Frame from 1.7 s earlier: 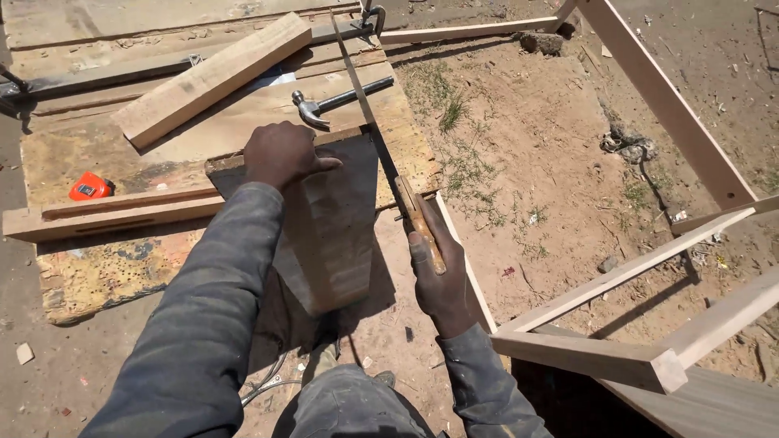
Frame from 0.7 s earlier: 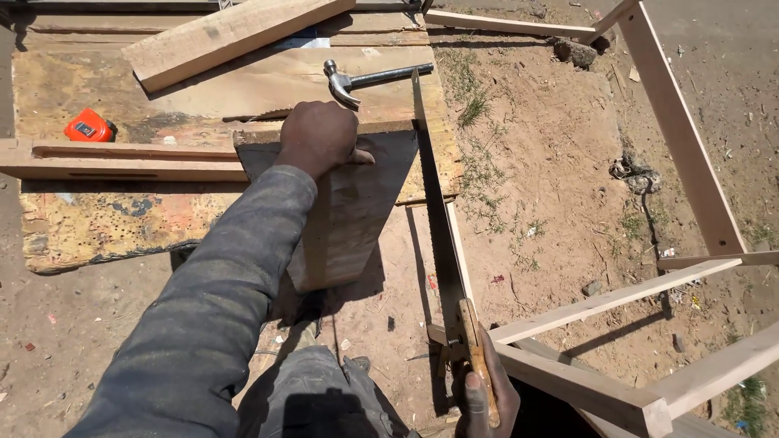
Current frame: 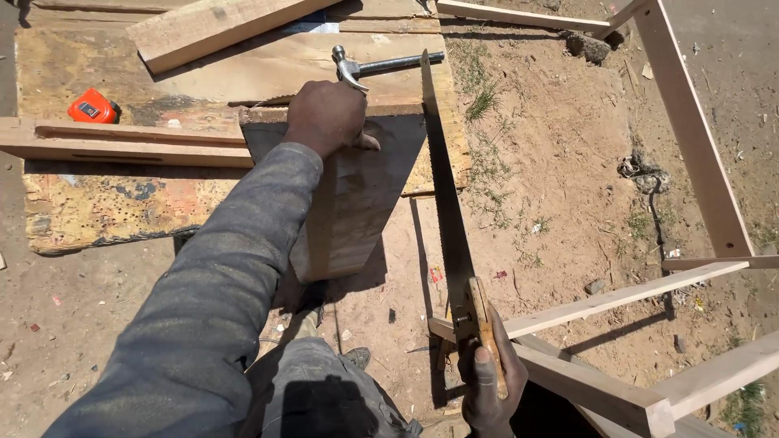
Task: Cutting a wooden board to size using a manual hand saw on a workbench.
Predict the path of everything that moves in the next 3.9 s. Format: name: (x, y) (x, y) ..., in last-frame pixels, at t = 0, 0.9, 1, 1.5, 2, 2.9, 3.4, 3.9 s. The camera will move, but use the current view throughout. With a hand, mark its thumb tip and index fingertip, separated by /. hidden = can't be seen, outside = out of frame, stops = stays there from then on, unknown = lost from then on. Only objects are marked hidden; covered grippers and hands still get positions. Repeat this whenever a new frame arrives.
hand saw with wooden handle: (454, 231) (450, 105) (455, 163) (449, 115) (445, 115) (461, 213) (535, 386) outside
wide dark board with teal end: (348, 195) (348, 204) (344, 197) (347, 220) (345, 195) (341, 211) (353, 231) (376, 300)
left hand: (379, 154)/(341, 124) (381, 151)/(333, 129) (381, 154)/(333, 133) (381, 155)/(335, 134) (383, 154)/(338, 129) (382, 157)/(340, 130) (389, 166)/(340, 144) (412, 244)/(359, 225)
right hand: (477, 338)/(490, 302) (459, 154)/(467, 120) (473, 245)/(479, 204) (466, 151)/(473, 121) (459, 182)/(469, 150) (492, 313)/(496, 257) outside outside

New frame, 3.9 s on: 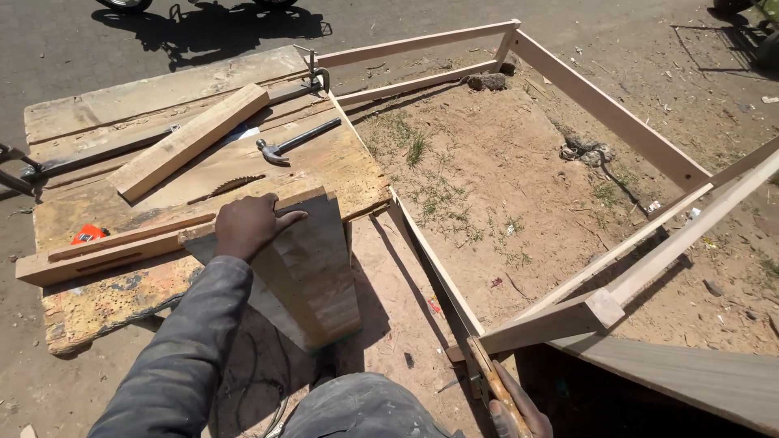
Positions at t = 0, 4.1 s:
wide dark board with teal end: (298, 270) (2, 356)
left hand: (305, 217)/(265, 219) outside
right hand: (490, 400)/(496, 362) (348, 229)/(358, 211)

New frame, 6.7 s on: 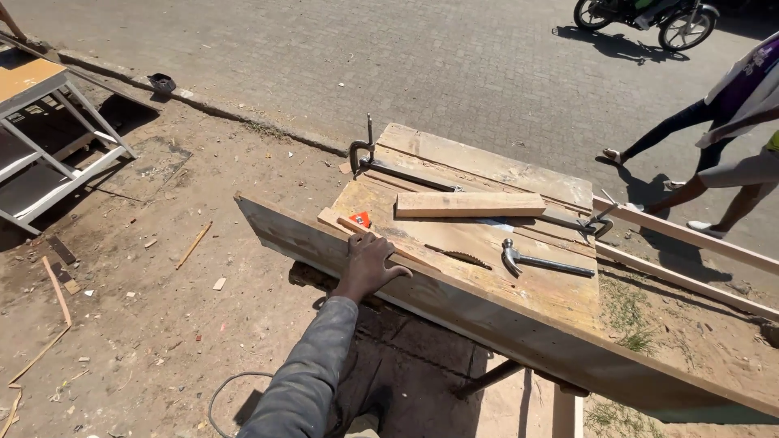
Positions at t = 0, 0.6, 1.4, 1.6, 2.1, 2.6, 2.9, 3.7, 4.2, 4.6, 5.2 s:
hand saw with wooden handle: hidden hidden hidden hidden hidden hidden (752, 431) (660, 427) outside (638, 423) (647, 418)
wide dark board with teal end: (456, 310) (433, 299) (442, 309) (451, 315) (457, 313) (447, 318) (455, 320) (457, 325) (452, 317) (455, 313) (460, 313)
left hand: (411, 273)/(394, 256) (398, 283)/(376, 269) (561, 345)/(557, 311) (612, 382)/(588, 352) (549, 348)/(516, 330) (594, 356)/(573, 339) (620, 359)/(592, 352) (621, 357)/(588, 347) (608, 343)/(583, 337) (607, 337)/(580, 332) (603, 338)/(578, 330)
right hand: (765, 394)/(768, 395) outside (703, 388)/(712, 397) (718, 400)/(719, 405) (636, 373)/(640, 367) (629, 370)/(632, 361) outside/(765, 434) outside outside outside outside

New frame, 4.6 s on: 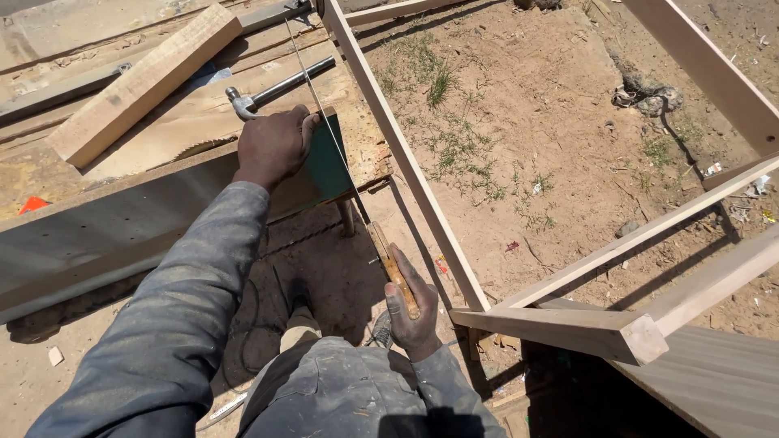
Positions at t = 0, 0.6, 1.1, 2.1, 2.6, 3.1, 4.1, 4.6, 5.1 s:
hand saw with wooden handle: (352, 185) (349, 177) (347, 168) (330, 101) (351, 165) (314, 82) (359, 223) (352, 170) (312, 80)
wide dark board with teal end: (146, 225) (152, 219) (149, 225) (243, 192) (255, 190) (174, 225) (128, 226) (250, 193) (238, 201)
left hand: (315, 116)/(300, 128) (315, 119)/(299, 128) (318, 122)/(302, 134) (275, 172)/(234, 161) (270, 171)/(229, 163) (283, 177)/(243, 175) (280, 166)/(243, 154) (275, 170)/(235, 165) (275, 172)/(235, 169)
right hand: (389, 287)/(394, 247) (378, 263)/(384, 225) (374, 246)/(379, 210) (337, 216)/(347, 152) (382, 286)/(386, 237) (340, 182)/(349, 139) (395, 338)/(410, 284) (379, 279)/(388, 232) (323, 168)/(333, 124)

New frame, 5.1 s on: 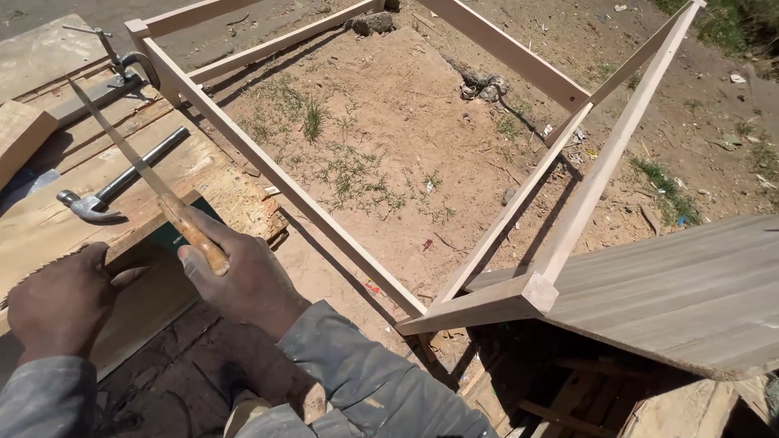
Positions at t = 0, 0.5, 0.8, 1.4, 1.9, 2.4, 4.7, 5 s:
hand saw with wooden handle: (148, 176) (161, 201) (155, 190) (261, 316) (192, 265) (140, 194) hidden (345, 230)
wide dark board with teal end: (110, 316) (5, 389) outside outside outside outside outside outside
left hand: (147, 269)/(93, 282) (154, 274)/(109, 285) (150, 265)/(109, 265) (147, 257)/(109, 260) (154, 253)/(98, 256) (155, 250)/(106, 255) unknown
right hand: (191, 259)/(191, 210) (229, 280)/(227, 239) (188, 213)/(192, 183) (327, 405)/(330, 344) (248, 327)/(256, 271) (170, 219)/(186, 184) unknown

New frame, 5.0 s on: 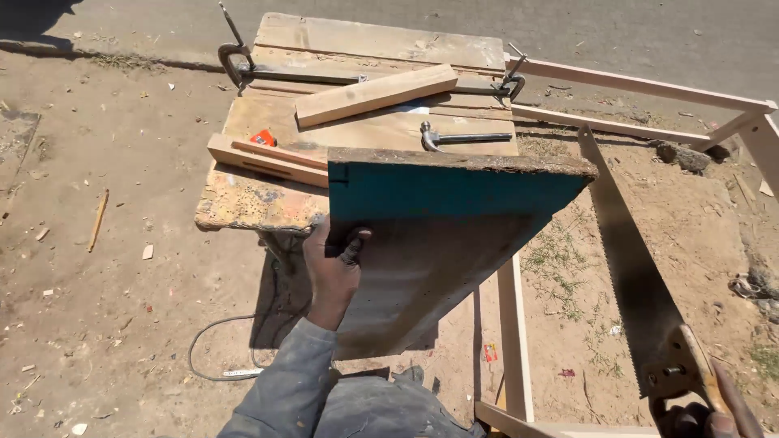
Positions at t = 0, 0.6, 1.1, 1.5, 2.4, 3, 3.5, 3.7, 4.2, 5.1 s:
hand saw with wooden handle: (641, 292) (660, 319) (677, 341) (553, 256) (442, 209) (417, 220) (419, 206) (421, 209) (417, 219) (406, 217)
wide dark board with teal end: (420, 249) (514, 295) (490, 261) (457, 229) (466, 235) (447, 233) (450, 236) (448, 231) (443, 229) (434, 239)
left hand: (366, 227)/(363, 220) (489, 260)/(481, 261) (481, 218)/(461, 222) (438, 177)/(425, 163) (424, 161)/(426, 157) (421, 160)/(416, 159) (421, 159)/(419, 160) (425, 159)/(419, 161) (419, 159)/(418, 159) (423, 214)/(416, 207)

